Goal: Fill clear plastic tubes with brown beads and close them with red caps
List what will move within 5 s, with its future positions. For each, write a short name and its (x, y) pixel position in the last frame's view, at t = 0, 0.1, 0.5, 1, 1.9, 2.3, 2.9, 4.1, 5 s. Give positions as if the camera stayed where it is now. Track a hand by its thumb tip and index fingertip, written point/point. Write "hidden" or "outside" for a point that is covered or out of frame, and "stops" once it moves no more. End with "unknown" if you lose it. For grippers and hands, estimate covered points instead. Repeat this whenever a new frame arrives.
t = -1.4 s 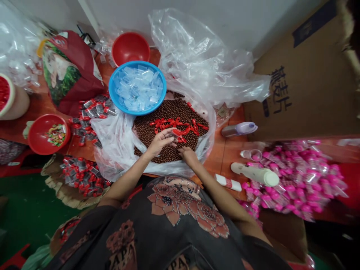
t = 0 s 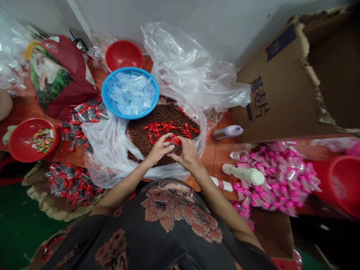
clear plastic tube: (173, 147) (171, 149) (164, 154) (146, 158) (135, 150) hidden hidden hidden hidden
red cap: (175, 140) (173, 142) (164, 147) (145, 152) (135, 145) hidden hidden hidden hidden
clear plastic tube: hidden hidden hidden hidden hidden hidden hidden (159, 132) (156, 149)
clear plastic tube: hidden hidden hidden hidden hidden hidden hidden (167, 136) (175, 125)
left hand: (173, 144)/(173, 134) (167, 137)/(173, 134) (163, 141)/(167, 143) (145, 148)/(149, 149) (134, 138)/(139, 139) unknown
right hand: (168, 154)/(175, 136) (168, 154)/(173, 138) (159, 157)/(163, 141) (144, 162)/(145, 150) (131, 155)/(135, 142) (150, 146)/(148, 140) (165, 139)/(164, 137) (174, 144)/(174, 139) (160, 151)/(159, 147)

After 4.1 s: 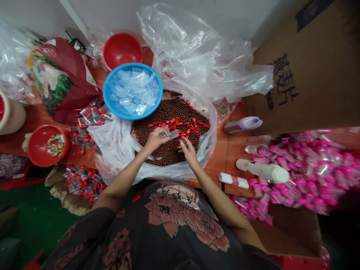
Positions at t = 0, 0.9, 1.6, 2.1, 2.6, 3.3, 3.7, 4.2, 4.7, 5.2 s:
clear plastic tube: (164, 132) (163, 149) (166, 149) (177, 143) (177, 144) (178, 137) (180, 139) (183, 140) stops
red cap: hidden hidden hidden hidden (189, 146) (195, 136) (189, 138) (192, 139) (192, 141) (191, 144)
clear plastic tube: (173, 134) (181, 122) stops
left hand: (169, 137)/(167, 136) (162, 142)/(160, 140) (169, 150)/(167, 147) (181, 147)/(180, 142) (179, 147)/(178, 141) (178, 142)/(179, 134) (181, 145)/(183, 135) (182, 145)/(185, 134) (182, 145)/(186, 134) (181, 147)/(185, 138)
right hand: (181, 143)/(181, 137) (167, 151)/(166, 147) (193, 152)/(191, 148) (191, 151)/(189, 147) (188, 149)/(189, 141) (190, 138)/(188, 136) (184, 141)/(183, 136) (190, 143)/(187, 136) (188, 145)/(187, 140) (188, 150)/(186, 146)

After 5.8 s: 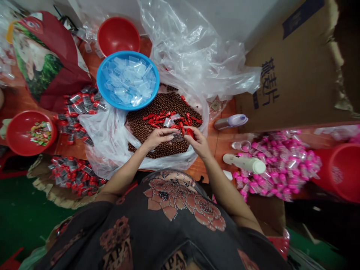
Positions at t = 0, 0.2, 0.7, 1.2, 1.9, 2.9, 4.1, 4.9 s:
clear plastic tube: (177, 134) (176, 135) (177, 139) (170, 132) (175, 134) (175, 136) (163, 148) (153, 146)
red cap: (188, 132) (187, 133) (186, 134) (192, 131) (183, 126) (177, 130) (162, 141) (152, 139)
left hand: (174, 138)/(178, 130) (174, 139)/(178, 131) (174, 141)/(178, 134) (171, 136)/(174, 126) (174, 139)/(177, 131) (177, 140)/(178, 133) (164, 130)/(172, 136) (152, 132)/(157, 133)
right hand: (183, 137)/(183, 129) (181, 135)/(180, 132) (182, 136)/(180, 134) (193, 130)/(189, 122) (183, 134)/(182, 126) (181, 139)/(177, 129) (161, 154)/(163, 137) (149, 149)/(152, 137)

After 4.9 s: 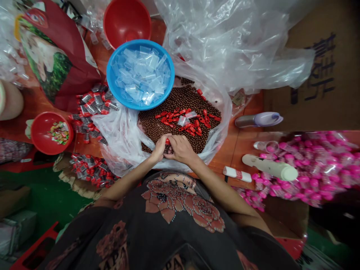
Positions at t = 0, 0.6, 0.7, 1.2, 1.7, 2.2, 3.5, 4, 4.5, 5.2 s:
clear plastic tube: (182, 121) (182, 121) (182, 120) (180, 135) (172, 136) (181, 131) (182, 139) (185, 141) (187, 142) (184, 148)
left hand: (167, 134)/(172, 134) (93, 98)/(101, 101) (95, 97)/(95, 97) (180, 136)/(179, 134) (176, 136)/(173, 135) (184, 132)/(183, 129) (181, 141)/(182, 135) (185, 144)/(187, 135) (187, 146)/(190, 136) (184, 135)/(191, 136)
right hand: (165, 153)/(167, 139) (178, 133)/(177, 128) (181, 127)/(182, 122) (179, 137)/(182, 129) (186, 138)/(183, 132) (189, 141)/(189, 138) (194, 138)/(192, 133) (192, 144)/(187, 139) (196, 142)/(193, 136) (186, 152)/(190, 136)

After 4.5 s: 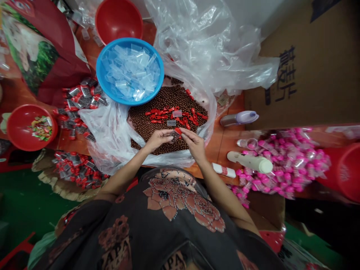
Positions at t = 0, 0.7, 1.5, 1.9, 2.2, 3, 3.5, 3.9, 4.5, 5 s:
clear plastic tube: (175, 137) (172, 143) (172, 145) (155, 141) hidden hidden hidden hidden hidden hidden
red cap: (178, 131) (174, 135) (173, 139) (156, 135) hidden hidden hidden hidden hidden hidden
clear plastic tube: (172, 122) (172, 122) (172, 122) (172, 122) (172, 122) (167, 131) (180, 132) (180, 133) (173, 134) (175, 139)
red cap: hidden hidden hidden hidden hidden (181, 134) (201, 137) (201, 139) (195, 134) (184, 133)
left hand: (174, 139)/(177, 131) (171, 129)/(178, 131) (172, 131)/(175, 138) (153, 127)/(157, 131) (78, 94)/(85, 94) (170, 131)/(171, 128) (183, 133)/(184, 130) (182, 134)/(181, 131) (176, 138)/(174, 133) (181, 145)/(181, 139)
right hand: (183, 135)/(180, 129) (173, 146)/(177, 130) (167, 151)/(171, 135) (160, 152)/(162, 134) (171, 143)/(169, 137) (183, 137)/(183, 133) (197, 137)/(197, 135) (196, 138)/(200, 137) (190, 134)/(192, 130) (190, 134)/(190, 131)

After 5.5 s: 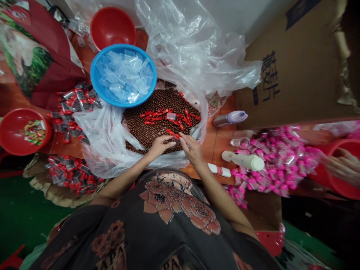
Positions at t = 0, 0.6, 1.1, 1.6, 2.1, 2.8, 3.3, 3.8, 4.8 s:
clear plastic tube: (172, 140) (173, 141) (176, 142) (180, 143) (174, 147) (162, 136) (160, 128) (152, 111) (159, 138)
red cap: (176, 137) (177, 138) (179, 138) (181, 137) (176, 140) (163, 127) (159, 119) (150, 99) (159, 129)
left hand: (176, 144)/(178, 138) (177, 146)/(179, 138) (180, 146)/(182, 139) (181, 141)/(182, 136) (165, 127)/(181, 132) (157, 115)/(167, 113) (147, 106)/(162, 103) (134, 85)/(154, 84) (155, 122)/(161, 115)
right hand: (181, 140)/(177, 133) (182, 139)/(180, 135) (183, 138)/(181, 135) (174, 149)/(182, 133) (171, 153)/(175, 136) (173, 142)/(171, 135) (172, 142)/(170, 140) (169, 143)/(167, 144) (158, 143)/(158, 125)

